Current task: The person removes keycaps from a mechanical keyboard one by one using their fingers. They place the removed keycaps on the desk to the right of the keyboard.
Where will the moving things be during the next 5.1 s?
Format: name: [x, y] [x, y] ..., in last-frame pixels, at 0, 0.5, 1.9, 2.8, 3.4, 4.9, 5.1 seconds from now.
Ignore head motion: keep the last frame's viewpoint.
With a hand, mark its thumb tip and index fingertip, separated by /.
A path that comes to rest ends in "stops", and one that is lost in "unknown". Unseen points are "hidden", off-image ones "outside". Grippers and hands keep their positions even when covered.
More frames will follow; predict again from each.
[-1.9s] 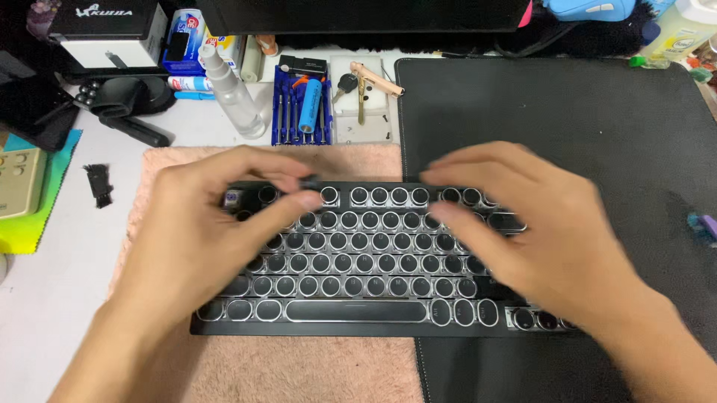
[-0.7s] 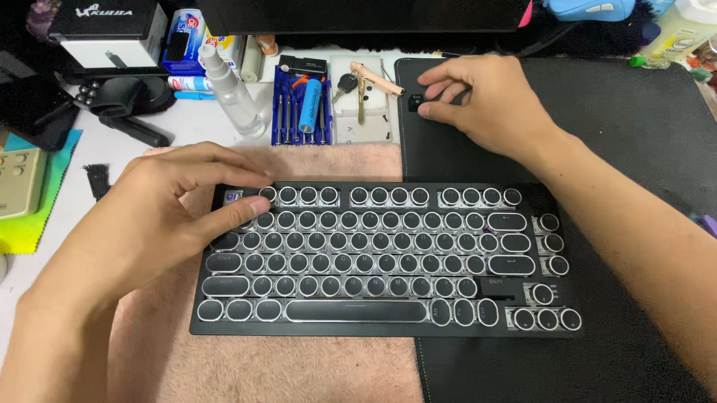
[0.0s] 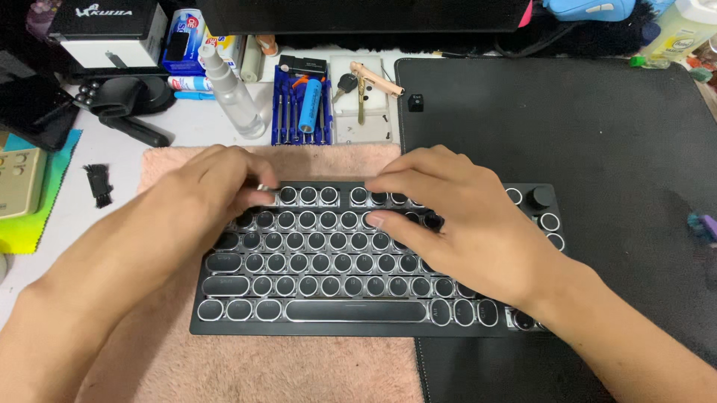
black keycap: [416, 103] [416, 103] [412, 80] stops
round black keycap: [267, 190] [374, 191] hidden [425, 83] stops
round black keycap: [288, 195] [288, 195] [288, 195] [288, 195] [288, 194] [383, 194] [454, 94]
left hand: [231, 204]/[254, 199] [375, 183]/[366, 154] [247, 179]/[253, 178] [296, 212]/[302, 176] [298, 206]/[287, 192] [394, 220]/[376, 155] [372, 205]/[374, 178]
right hand: [377, 221]/[367, 191] [384, 197]/[374, 157] [413, 86]/[409, 69] [430, 168]/[420, 127] [383, 221]/[364, 184] [392, 201]/[376, 187] [454, 98]/[452, 91]

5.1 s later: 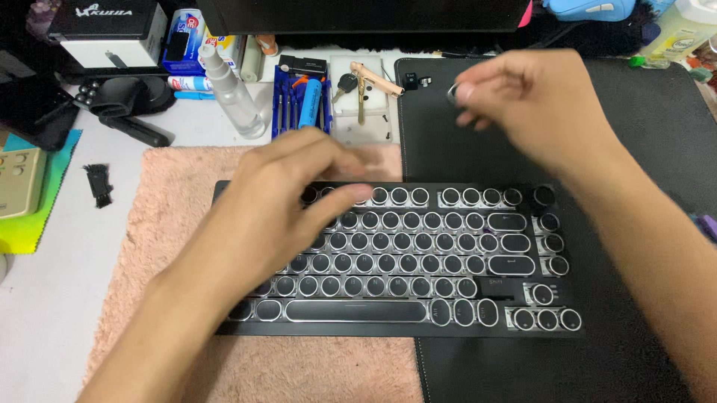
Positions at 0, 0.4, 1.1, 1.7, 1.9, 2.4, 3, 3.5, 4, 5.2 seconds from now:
round black keycap: [455, 94] [440, 85] stops
round black keycap: [308, 196] [307, 194] [307, 193] hidden hidden hidden [458, 89] stops
round black keycap: [330, 196] [330, 196] [330, 196] [330, 196] [330, 196] [330, 196] [330, 196] [330, 193] [331, 192] [475, 87]
left hand: [373, 204]/[374, 178] [314, 204]/[325, 188] [281, 216]/[319, 172] [290, 200]/[309, 182] [297, 200]/[304, 185] [345, 198]/[335, 195] [329, 207]/[332, 176] [334, 212]/[344, 182] [326, 207]/[318, 197] [356, 212]/[365, 185]
right hand: [455, 97]/[452, 91] [441, 84]/[442, 84] [397, 179]/[390, 163] [328, 219]/[323, 184] [323, 219]/[321, 187] [346, 182]/[330, 170] [461, 100]/[464, 89] [462, 93]/[460, 85] [358, 189]/[361, 175] [477, 88]/[479, 76]

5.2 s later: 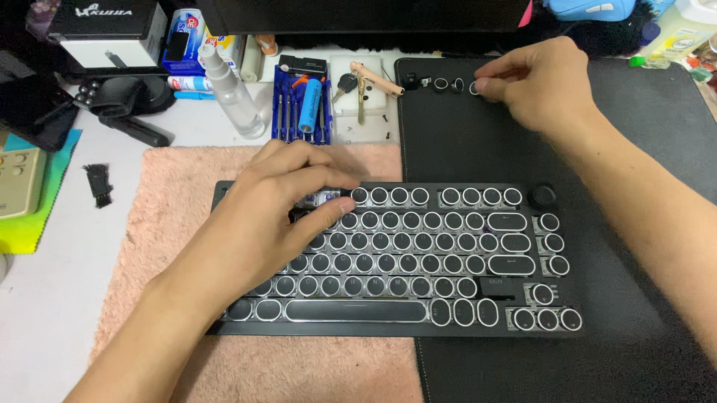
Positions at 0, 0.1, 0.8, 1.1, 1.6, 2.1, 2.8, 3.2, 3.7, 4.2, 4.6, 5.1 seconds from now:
round black keycap: [358, 196] [358, 196] [359, 195] [359, 192] [357, 199] [481, 87] stops
round black keycap: [379, 196] [379, 196] [379, 196] [379, 196] [379, 196] [379, 196] [379, 196] [379, 196] [380, 195] [378, 198] [384, 189] [545, 87]
left hand: [355, 213]/[364, 186] [353, 207]/[364, 185] [358, 203]/[358, 199] [345, 206]/[349, 201] [378, 225]/[358, 195] [369, 209]/[355, 198] [364, 201]/[350, 196] [363, 201]/[349, 195] [330, 183]/[350, 185] stops
right hand: [477, 88]/[479, 76] [474, 85]/[478, 72] [474, 79]/[475, 69] [467, 92]/[467, 78] [368, 195]/[366, 191] [489, 81]/[486, 80] [478, 93]/[481, 80] [484, 91]/[484, 72] [386, 201]/[368, 186] [401, 200]/[395, 192] [401, 205]/[391, 187] [546, 103]/[546, 87]

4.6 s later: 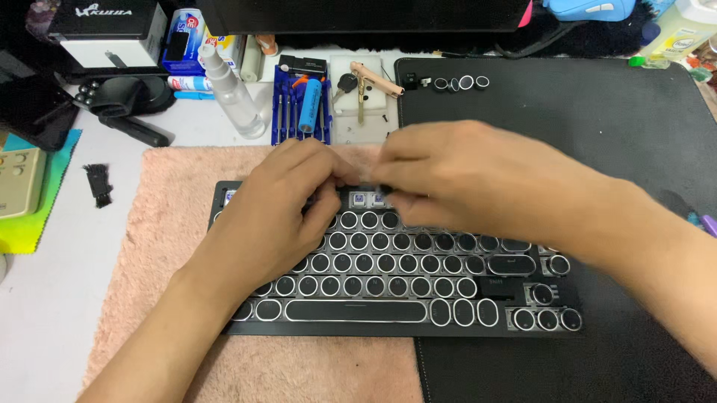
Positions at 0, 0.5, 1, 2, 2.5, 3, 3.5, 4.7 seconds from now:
round black keycap: [383, 188] [544, 86] [498, 79] stops
round black keycap: [399, 195] [399, 195] [399, 195] [399, 197] [410, 181] [522, 82] [516, 80] [515, 80]
left hand: [332, 186]/[344, 190] [328, 187]/[348, 189] [330, 185]/[347, 188] [330, 185]/[347, 190] [333, 186]/[347, 188] [330, 185]/[347, 187] [330, 187]/[347, 189] [365, 199]/[382, 199]
right hand: [400, 204]/[390, 187] [546, 102]/[546, 87] [498, 91]/[498, 77] [413, 204]/[404, 194] [413, 202]/[417, 185] [524, 92]/[524, 80] [514, 93]/[523, 69] [429, 214]/[447, 209]

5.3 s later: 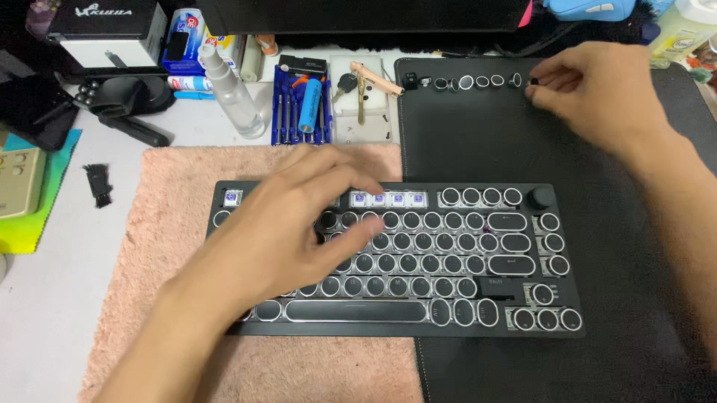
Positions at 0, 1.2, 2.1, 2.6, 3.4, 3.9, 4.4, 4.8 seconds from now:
round black keycap: [450, 196] [448, 197] [448, 173] [553, 83] [546, 83] stops
round black keycap: [470, 196] [470, 196] [470, 196] [470, 196] [470, 196] [470, 195] [470, 196] [587, 69]
left hand: [373, 220]/[381, 197] [351, 357]/[367, 187] [350, 352]/[366, 188] [347, 352]/[359, 180] [355, 356]/[370, 186] stops
right hand: [536, 92]/[536, 78] [447, 204]/[457, 216] [458, 191]/[443, 170] [557, 97]/[557, 74] [479, 192]/[459, 174] [468, 205]/[455, 199] [489, 218]/[484, 208] [569, 84]/[567, 52]

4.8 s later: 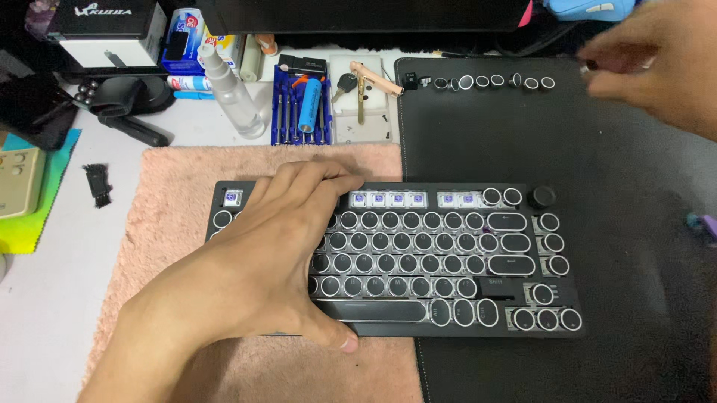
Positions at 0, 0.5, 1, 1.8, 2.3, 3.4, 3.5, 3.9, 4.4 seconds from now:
round black keycap: [588, 69] [565, 83] stops
round black keycap: [492, 197] [492, 197] [492, 197] [491, 198] [512, 156] [575, 91] [581, 86] stops
round black keycap: [512, 197] [512, 197] [512, 197] [512, 197] [512, 197] [512, 197] [512, 197] [511, 199] [561, 115]
right hand: [571, 84]/[569, 53] [561, 94]/[566, 76] [515, 190]/[492, 170] [506, 212]/[501, 202] [519, 165]/[515, 150] [572, 117]/[553, 96] [535, 200]/[502, 181] [528, 213]/[499, 193] [555, 142]/[537, 115]

